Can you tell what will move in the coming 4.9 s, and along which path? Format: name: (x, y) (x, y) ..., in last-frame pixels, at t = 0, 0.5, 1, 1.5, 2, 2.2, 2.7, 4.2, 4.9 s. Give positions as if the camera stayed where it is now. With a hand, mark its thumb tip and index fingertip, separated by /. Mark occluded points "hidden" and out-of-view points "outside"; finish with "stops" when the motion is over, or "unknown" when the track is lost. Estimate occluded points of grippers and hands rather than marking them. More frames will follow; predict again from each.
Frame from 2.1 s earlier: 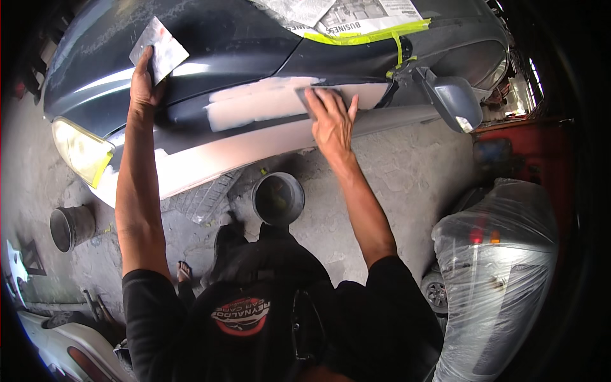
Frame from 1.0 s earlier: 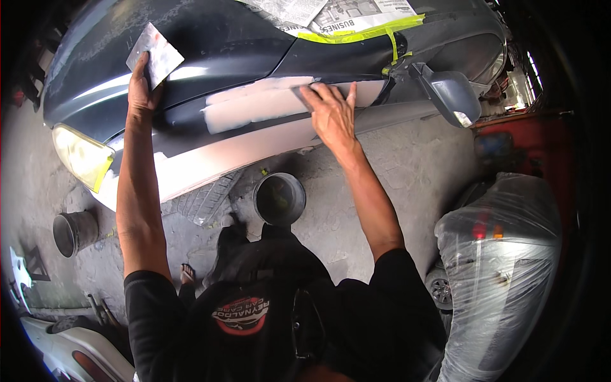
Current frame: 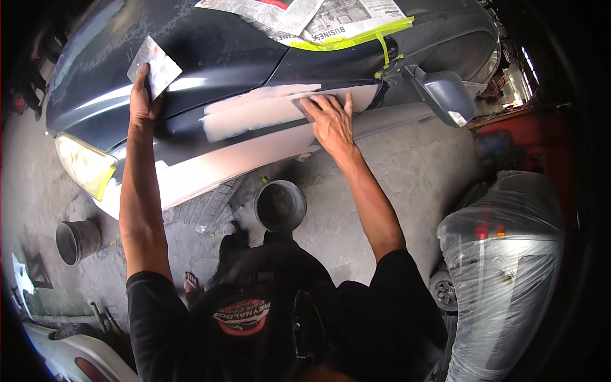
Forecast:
metal putty spreader: (317, 105) (325, 104) (328, 107) (329, 108) (335, 106) (339, 99) (344, 98) (355, 97) (357, 97)
right hand: (320, 116)/(306, 98) (329, 120)/(314, 99) (332, 119)/(318, 100) (331, 122)/(318, 100) (337, 118)/(325, 99) (338, 115)/(328, 93) (343, 111)/(333, 90) (353, 112)/(346, 90) (355, 109)/(347, 91)

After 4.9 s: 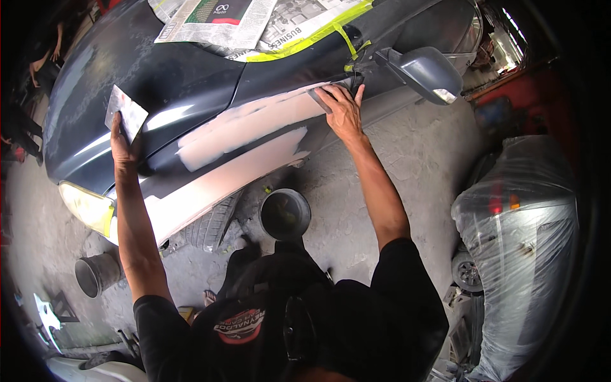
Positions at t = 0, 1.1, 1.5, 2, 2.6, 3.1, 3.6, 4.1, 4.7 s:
metal putty spreader: (127, 113) (129, 108) (133, 114) (252, 283) (281, 290) (255, 316) (229, 303) (256, 334) (252, 342)
metal putty spreader: (330, 95) (323, 131) (318, 151) (314, 168) hidden hidden hidden (282, 228) (250, 230)
left hand: (117, 115)/(125, 106) (138, 124)/(130, 115) (124, 118)/(132, 105) (248, 286)/(249, 276) (278, 296)/(278, 289) (252, 321)/(249, 313) (227, 307)/(236, 308) (256, 334)/(262, 335) (250, 342)/(258, 343)
right hand: (332, 108)/(319, 92) (332, 144)/(322, 133) (325, 186)/(322, 177) (313, 170)/(309, 164) (322, 174)/(317, 171) (316, 186)/(312, 181) (305, 211)/(302, 205) (289, 225)/(286, 221) (250, 231)/(249, 226)

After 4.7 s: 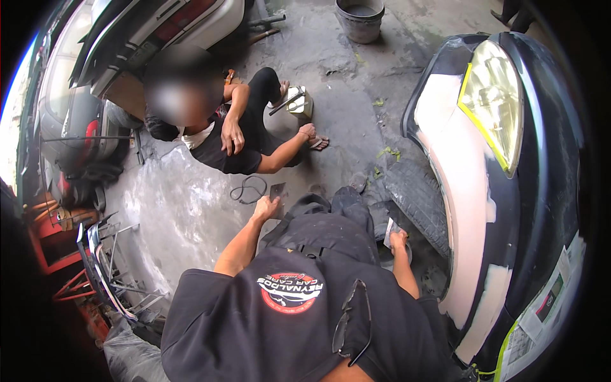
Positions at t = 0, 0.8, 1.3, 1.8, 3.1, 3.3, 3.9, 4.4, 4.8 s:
metal putty spreader: (277, 198) (330, 155) (334, 172) (343, 193) (392, 276) (403, 273) (390, 304) (378, 320) (372, 315)
metal putty spreader: (392, 232) (381, 247) (352, 266) (367, 267) (380, 314) (374, 323) (393, 317) (403, 325) (391, 315)
left hand: (279, 198)/(272, 202) (332, 157)/(323, 156) (335, 173)/(326, 176) (344, 189)/(343, 195) (391, 275)/(399, 270) (401, 281)/(391, 279) (393, 307)/(382, 298) (367, 321)/(380, 322) (367, 311)/(379, 315)
right hand: (392, 234)/(395, 230) (380, 253)/(386, 248) (351, 269)/(355, 269) (365, 269)/(372, 268) (366, 320)/(381, 315) (362, 328)/(379, 329) (387, 320)/(397, 317) (408, 342)/(412, 329) (397, 325)/(399, 311)

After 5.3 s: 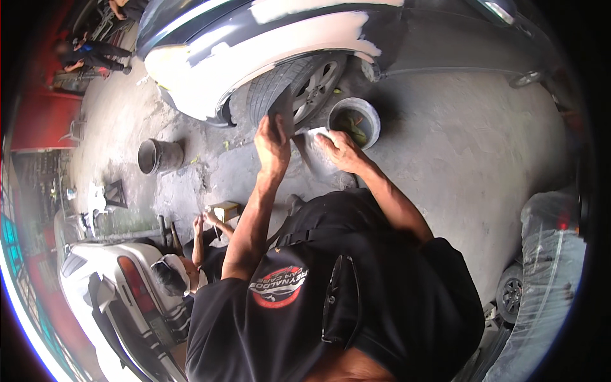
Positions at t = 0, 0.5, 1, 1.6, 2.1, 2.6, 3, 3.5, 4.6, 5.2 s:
metal putty spreader: (282, 113) (302, 132) (311, 151) (316, 140) (337, 143) (290, 211) (291, 220) (270, 202) (239, 131) (243, 124)
metal putty spreader: (315, 150) (324, 139) (344, 114) (381, 137) (410, 161) (404, 128) (359, 124) hidden (255, 133) (271, 141)
left hand: (277, 120)/(278, 124) (299, 136)/(299, 131) (307, 151)/(304, 145) (303, 132)/(309, 138) (339, 156)/(341, 159) (297, 220)/(296, 229) (280, 225)/(289, 224) (256, 204)/(265, 204) (225, 138)/(244, 126) (239, 137)/(259, 142)
right hand: (318, 138)/(320, 138) (323, 128)/(326, 131) (358, 103)/(354, 107) (386, 133)/(383, 133) (412, 165)/(415, 166) (407, 130)/(412, 133) (363, 123)/(364, 121) (99, 46)/(119, 44) (272, 141)/(258, 130) (280, 151)/(266, 134)

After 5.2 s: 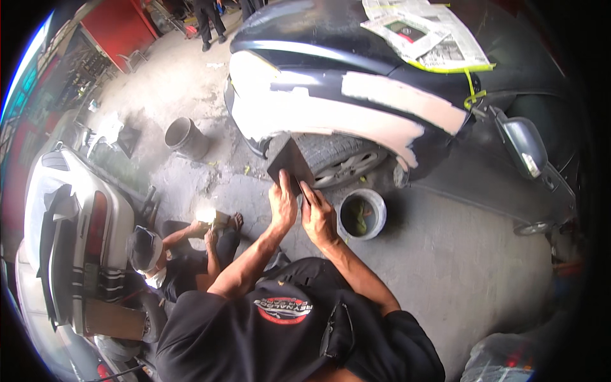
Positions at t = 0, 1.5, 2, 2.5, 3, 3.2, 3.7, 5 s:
metal putty spreader: (290, 165) (248, 204) (249, 211) (249, 204) (264, 210) (245, 209) (225, 200) (220, 201)
metal putty spreader: (304, 192) (256, 239) (246, 200) (248, 203) (277, 192) (268, 211) (267, 218) (274, 221)
left hand: (283, 173)/(292, 187) (226, 203)/(256, 191) (225, 213)/(255, 197) (249, 218)/(249, 203) (260, 225)/(257, 210) (243, 219)/(244, 210) (224, 206)/(225, 204) (218, 205)/(221, 202)
right hand: (306, 203)/(303, 184) (263, 243)/(251, 230) (251, 206)/(245, 192) (259, 205)/(253, 198) (279, 177)/(278, 190) (264, 197)/(270, 201) (264, 210)/(274, 208) (267, 213)/(272, 205)

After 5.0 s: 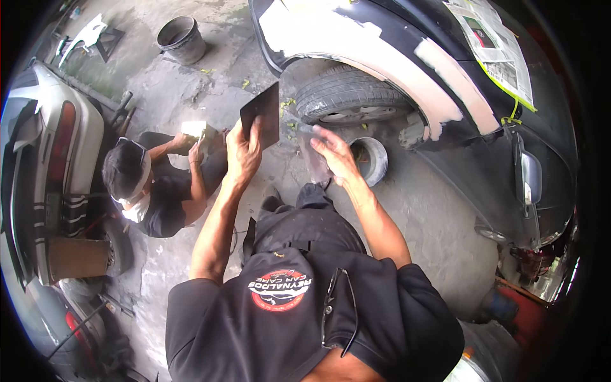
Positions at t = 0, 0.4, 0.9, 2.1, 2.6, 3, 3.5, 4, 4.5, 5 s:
metal putty spreader: (261, 116) (307, 163) (319, 160) (271, 158) (260, 240) (241, 237) (220, 208) (227, 231) (228, 280) (212, 306)
metal putty spreader: (313, 153) (327, 131) (330, 137) (269, 174) (347, 191) (336, 195) (308, 251) (282, 273) (257, 302) (194, 322)
left hand: (260, 120)/(260, 117) (298, 180)/(303, 165) (303, 175)/(313, 164) (268, 167)/(274, 168) (255, 239)/(264, 245) (231, 234)/(233, 240) (217, 203)/(222, 198) (226, 224)/(225, 222) (226, 284)/(225, 293) (202, 304)/(227, 310)
right hand: (312, 143)/(311, 133) (344, 124)/(337, 125) (346, 124)/(330, 133) (277, 183)/(276, 172) (343, 187)/(351, 188) (334, 193)/(343, 189) (309, 251)/(316, 256) (278, 269)/(281, 275) (250, 303)/(253, 302) (191, 321)/(200, 320)

